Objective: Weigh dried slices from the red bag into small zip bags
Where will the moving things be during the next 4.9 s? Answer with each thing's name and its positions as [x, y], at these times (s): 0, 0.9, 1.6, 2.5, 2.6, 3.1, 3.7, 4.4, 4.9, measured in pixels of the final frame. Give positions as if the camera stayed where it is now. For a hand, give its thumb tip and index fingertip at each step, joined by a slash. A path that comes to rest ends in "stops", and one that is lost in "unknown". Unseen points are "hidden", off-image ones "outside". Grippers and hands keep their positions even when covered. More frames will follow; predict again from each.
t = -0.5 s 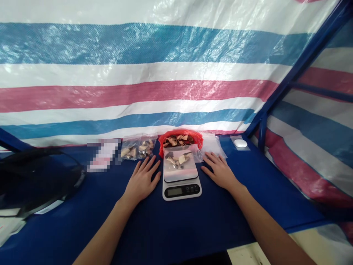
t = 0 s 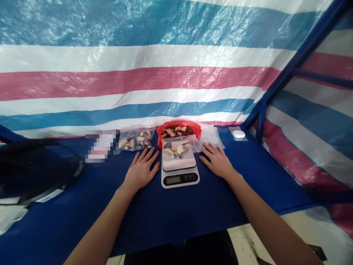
small zip bag filled with dried slices: [178, 150] [178, 150] [180, 152] [174, 141] [173, 141] [174, 142] [179, 150] [180, 153] [180, 155]
left hand: [158, 164]/[159, 152] [157, 156]/[160, 150] [175, 149]/[178, 146] [164, 129]/[167, 133] [164, 130]/[166, 134] [167, 133]/[168, 136] [170, 133]/[171, 138] [169, 138]/[169, 140] [171, 139]/[170, 141]
right hand: [201, 158]/[199, 148] [204, 149]/[201, 143] [191, 144]/[190, 141] [180, 132]/[180, 131] [180, 133]/[180, 134] [184, 128]/[182, 133] [187, 131]/[186, 135] [189, 136]/[187, 139] [189, 136]/[188, 140]

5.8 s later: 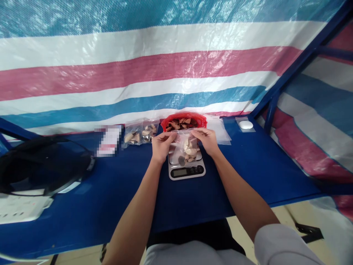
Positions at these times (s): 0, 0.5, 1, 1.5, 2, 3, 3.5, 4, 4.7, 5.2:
left hand: [177, 134]/[176, 136] [177, 134]/[176, 135] [181, 135]/[180, 135] [179, 135]/[178, 136] [181, 136]/[180, 137] [182, 136]/[181, 136] [185, 135]/[183, 136] [182, 134]/[181, 135] stops

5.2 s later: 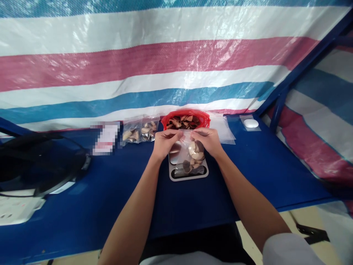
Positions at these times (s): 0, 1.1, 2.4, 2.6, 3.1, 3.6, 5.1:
small zip bag filled with dried slices: [189, 155] [188, 153] [163, 130] [152, 125] [136, 123] [129, 130] [134, 129]
left hand: [183, 134]/[182, 135] [185, 135]/[184, 135] [143, 125]/[142, 120] [148, 136]/[147, 124] [137, 131]/[141, 119] [128, 134]/[136, 127] [157, 147]/[159, 140]
right hand: [190, 134]/[190, 135] [190, 133]/[189, 133] [170, 121]/[170, 122] [158, 114]/[159, 118] [141, 112]/[142, 116] [140, 135]/[139, 129] [192, 143]/[187, 138]

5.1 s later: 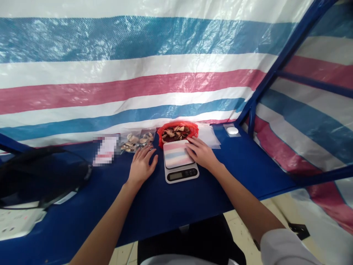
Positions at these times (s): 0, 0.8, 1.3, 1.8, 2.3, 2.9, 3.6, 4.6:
empty clear zip bag: hidden hidden hidden [206, 135] [206, 136] [206, 138] [187, 146] [178, 147]
left hand: [156, 155]/[157, 149] [162, 162]/[161, 152] [162, 162]/[161, 152] [162, 162]/[162, 152] [162, 162]/[162, 152] [162, 162]/[161, 153] [179, 139]/[179, 136] [173, 139]/[173, 136]
right hand: [186, 150]/[182, 146] [200, 154]/[197, 147] [200, 154]/[197, 147] [203, 143]/[201, 138] [203, 142]/[202, 141] [208, 139]/[206, 137] [197, 137]/[192, 137] [184, 139]/[181, 138]

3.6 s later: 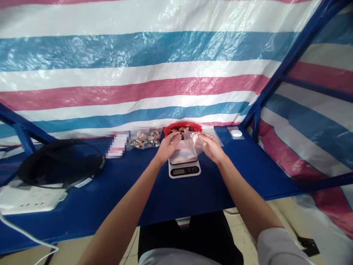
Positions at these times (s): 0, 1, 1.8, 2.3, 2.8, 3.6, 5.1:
empty clear zip bag: [189, 144] [181, 144] [169, 148] [172, 147] [170, 148] [170, 146] [178, 139]
left hand: [181, 137]/[182, 134] [176, 136]/[176, 133] [171, 134]/[170, 135] [174, 131]/[173, 138] [175, 134]/[173, 139] [174, 136]/[171, 142] [188, 145]/[176, 127]
right hand: [198, 135]/[194, 135] [186, 137]/[184, 136] [175, 135]/[173, 135] [178, 134]/[175, 136] [176, 136]/[174, 139] [181, 136]/[181, 139] [180, 132]/[180, 135]

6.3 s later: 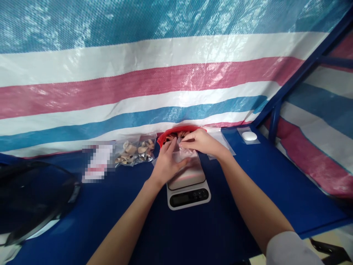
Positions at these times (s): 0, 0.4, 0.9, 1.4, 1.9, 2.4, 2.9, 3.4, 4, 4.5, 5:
empty clear zip bag: [176, 155] [176, 155] [175, 155] [172, 151] [166, 150] stops
left hand: [189, 159]/[179, 137] [190, 158]/[178, 134] [186, 155]/[177, 137] [182, 151]/[174, 138] [174, 147]/[167, 133] [175, 147]/[168, 135] stops
right hand: [180, 144]/[184, 151] [176, 147]/[175, 150] [179, 142]/[180, 147] [184, 141]/[184, 144] [183, 140]/[179, 141] [182, 145]/[178, 143] [184, 143]/[178, 141] [184, 140]/[179, 138] [184, 139]/[182, 141] [180, 143]/[175, 142] [179, 140]/[178, 138]

